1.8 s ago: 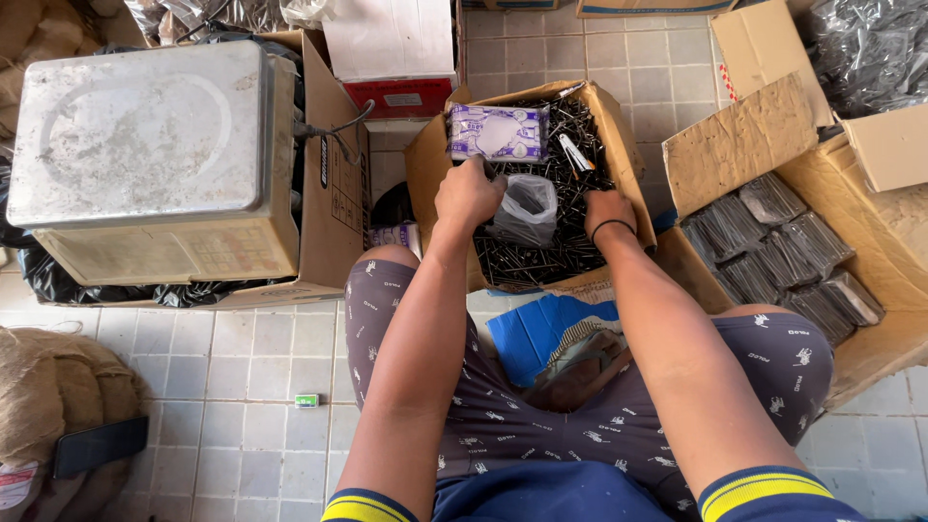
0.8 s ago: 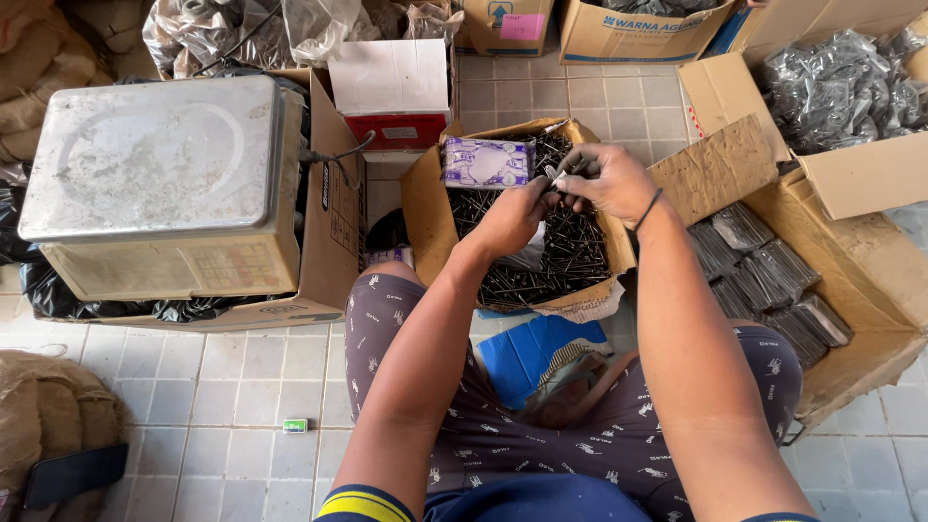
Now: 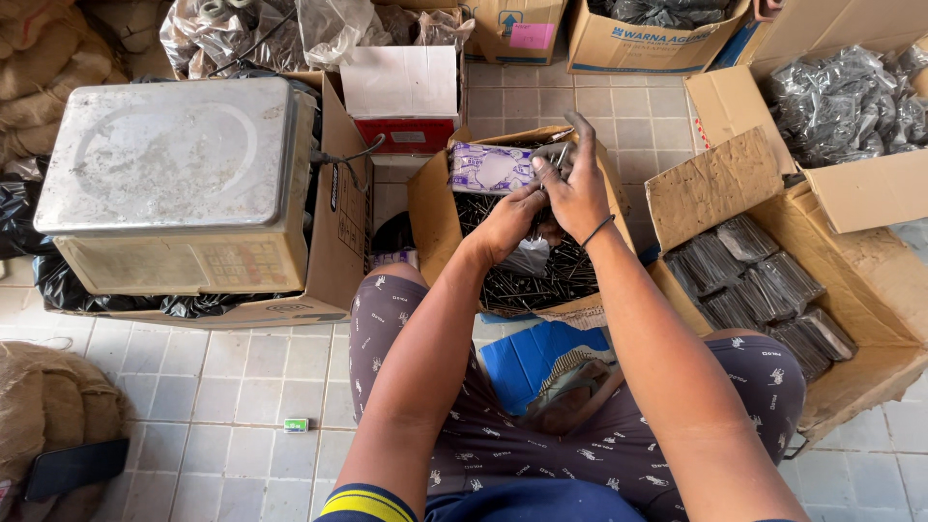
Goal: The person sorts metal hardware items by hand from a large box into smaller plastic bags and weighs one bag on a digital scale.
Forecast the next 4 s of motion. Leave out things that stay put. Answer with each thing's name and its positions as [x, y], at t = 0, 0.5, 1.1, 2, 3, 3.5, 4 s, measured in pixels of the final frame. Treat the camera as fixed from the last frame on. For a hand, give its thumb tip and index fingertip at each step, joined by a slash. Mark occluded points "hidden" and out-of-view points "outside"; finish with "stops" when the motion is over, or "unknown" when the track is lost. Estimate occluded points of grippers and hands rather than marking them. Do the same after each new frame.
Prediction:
bunch of metal nails: [554, 171] [528, 186] [489, 187] [501, 169] [524, 204] [532, 198] [531, 198]
left hand: [554, 195]/[567, 191] [536, 181]/[548, 176] [473, 156]/[476, 145] [498, 158]/[489, 157] [509, 189]/[504, 201] [519, 189]/[516, 188] [518, 171]/[490, 177]
right hand: [539, 160]/[565, 114] [524, 162]/[512, 153] [490, 210]/[502, 180] [515, 177]/[506, 178] [534, 214]/[524, 207] [532, 210]/[530, 204] [524, 204]/[521, 203]

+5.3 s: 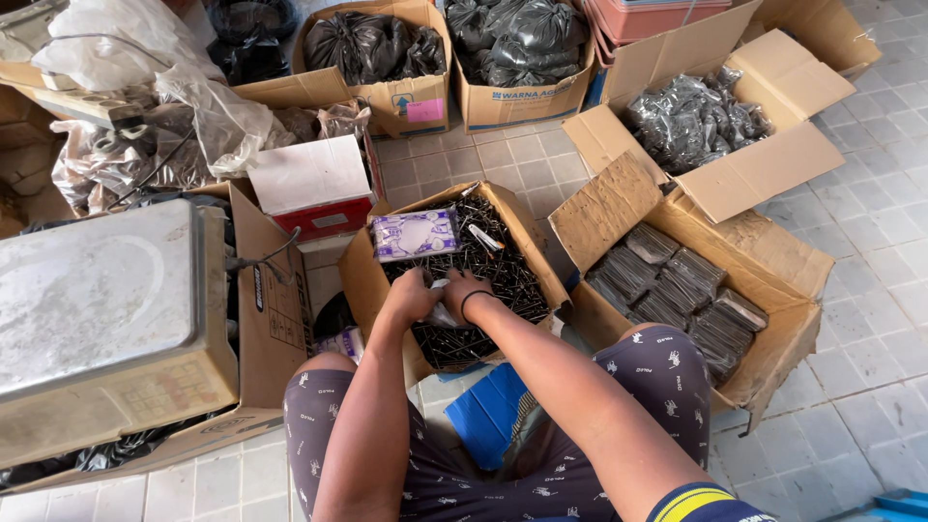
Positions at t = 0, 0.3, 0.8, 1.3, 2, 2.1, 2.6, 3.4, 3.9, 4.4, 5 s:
small clear plastic bag: [441, 306] [443, 308] [438, 310] [449, 303] [458, 271] [461, 283] [448, 294] [436, 303] stops
left hand: [442, 290]/[430, 284] [443, 289]/[432, 282] [436, 282]/[427, 275] [435, 276]/[428, 271] [450, 273]/[432, 266] [444, 285]/[434, 281] [432, 289]/[418, 285] [427, 267]/[413, 257] [434, 278]/[414, 263] [419, 282]/[406, 275] [403, 271]/[400, 267]
right hand: [450, 304]/[449, 306] [456, 308]/[440, 300] [457, 311]/[448, 292] [475, 292]/[475, 288] [464, 247]/[478, 232] [464, 269]/[490, 245] [461, 278]/[468, 269] [476, 243]/[476, 235] [467, 269]/[454, 254] [468, 271]/[462, 260] [494, 265]/[486, 262]

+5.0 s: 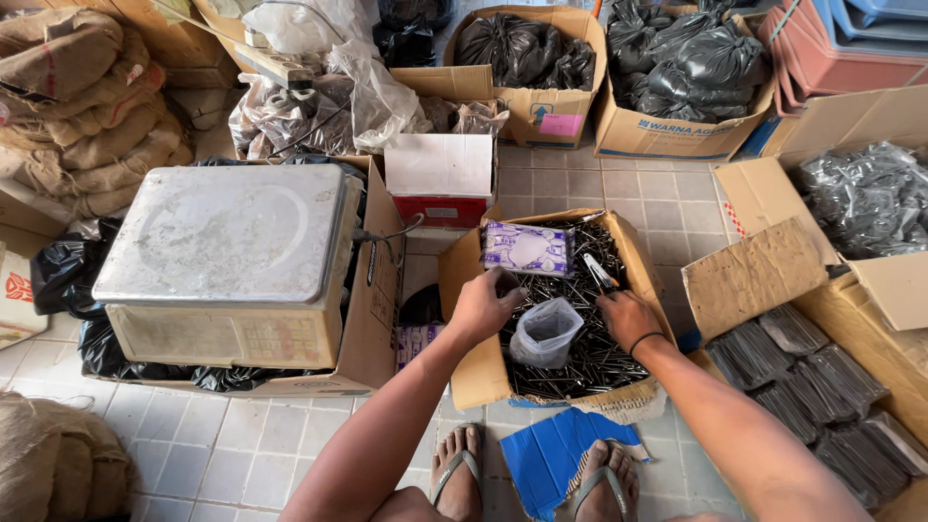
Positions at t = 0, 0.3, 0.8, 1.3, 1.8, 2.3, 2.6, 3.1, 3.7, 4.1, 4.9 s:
bunch of metal nails: hidden [610, 291] [613, 281] [587, 250] [520, 217] [484, 205] [504, 228] [525, 250] [515, 262] [509, 258] [533, 241]
left hand: [524, 293]/[519, 286] [530, 293]/[527, 287] [609, 312]/[591, 235] [590, 269]/[596, 281] [519, 234]/[530, 245] [482, 221]/[496, 223] [507, 239]/[518, 251] [534, 259]/[534, 271] [523, 254]/[512, 271] [510, 245]/[507, 266] [519, 258]/[530, 259]
right hand: [603, 305]/[595, 299] [615, 306]/[610, 296] [628, 284]/[622, 278] [593, 240]/[597, 230] [547, 242]/[542, 239] [492, 216]/[499, 214] [505, 240]/[536, 212] [528, 211]/[523, 196] [519, 233]/[512, 234] [513, 234]/[514, 240] [531, 235]/[537, 236]

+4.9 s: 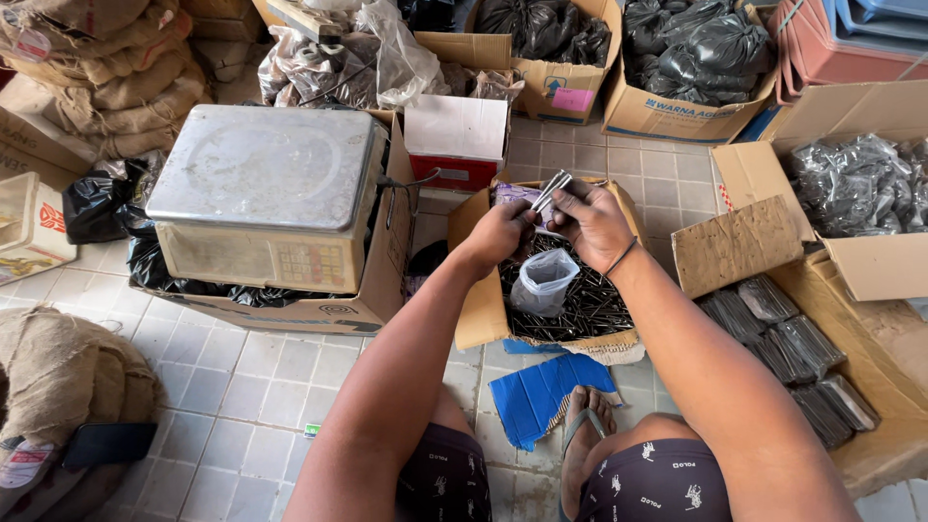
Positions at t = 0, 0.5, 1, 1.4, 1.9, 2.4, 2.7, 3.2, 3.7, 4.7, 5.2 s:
small clear plastic bag: [544, 283] [544, 283] [546, 284] [541, 290] [529, 287] [534, 285] [529, 296] [537, 290] [552, 279] [554, 271] [551, 271]
bunch of metal nails: [548, 197] [555, 213] [568, 243] hidden hidden hidden hidden hidden hidden hidden hidden
left hand: [533, 213]/[543, 216] [548, 234]/[551, 240] [541, 258]/[506, 250] [532, 280]/[523, 280] [528, 271]/[516, 261] [532, 268]/[518, 250] [531, 280]/[521, 262] [538, 268]/[528, 255] [534, 266]/[530, 252] [547, 258]/[530, 243] [548, 252]/[534, 233]
right hand: [548, 189]/[553, 191] [547, 205]/[550, 209] [559, 237]/[568, 237] [547, 281]/[555, 278] [531, 275]/[530, 282] [540, 284]/[537, 283] [532, 293]/[530, 301] [550, 278]/[551, 282] [575, 257]/[573, 258] [609, 312]/[608, 312] [624, 297]/[629, 298]

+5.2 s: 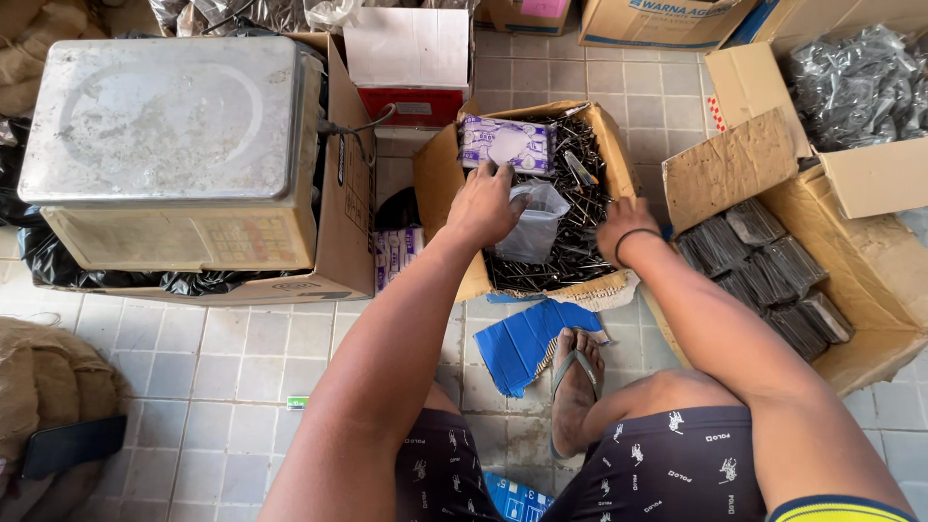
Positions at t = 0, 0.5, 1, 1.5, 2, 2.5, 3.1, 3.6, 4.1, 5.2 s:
bunch of metal nails: hidden [606, 183] [554, 160] [535, 148] [551, 149] [554, 148] [548, 163] [560, 149] [551, 135] [557, 140]
left hand: [527, 200]/[510, 178] [539, 176]/[522, 170] [555, 134]/[552, 156] [531, 134]/[533, 151] [544, 133]/[544, 181] [540, 136]/[544, 172] [550, 152]/[555, 170] [558, 158]/[564, 173] [558, 148]/[562, 171] [539, 154]/[519, 164]
right hand: [610, 237]/[614, 237] [615, 198]/[614, 207] [541, 181]/[547, 186] [531, 119]/[540, 139] [548, 114]/[563, 132] [544, 116]/[561, 126] [555, 115]/[555, 130] [566, 97]/[574, 120] [550, 123]/[549, 133] [544, 146]/[545, 140]

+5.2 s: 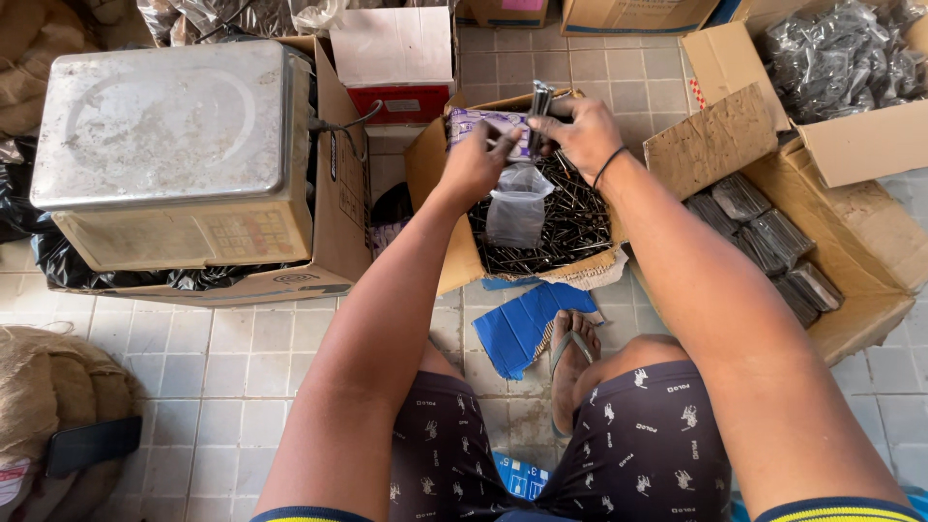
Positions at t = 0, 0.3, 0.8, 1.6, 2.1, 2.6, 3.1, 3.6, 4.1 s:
bunch of metal nails: [538, 116] [520, 168] hidden hidden hidden hidden hidden hidden hidden
bunch of metal nails: hidden hidden hidden hidden hidden hidden hidden [581, 228] [587, 153]
left hand: [521, 130]/[504, 143] [500, 183]/[490, 197] [502, 193]/[500, 194] [497, 191]/[494, 190] [496, 192]/[489, 190] [508, 191]/[496, 188] [504, 189]/[492, 184] [489, 196]/[484, 191] [501, 199]/[489, 191]
right hand: [526, 123]/[527, 117] [508, 169]/[517, 168] [522, 219]/[518, 220] [541, 206]/[540, 207] [555, 242]/[565, 241] [545, 266]/[564, 267] [545, 254]/[557, 262] [582, 230]/[585, 233] [599, 156]/[592, 160]

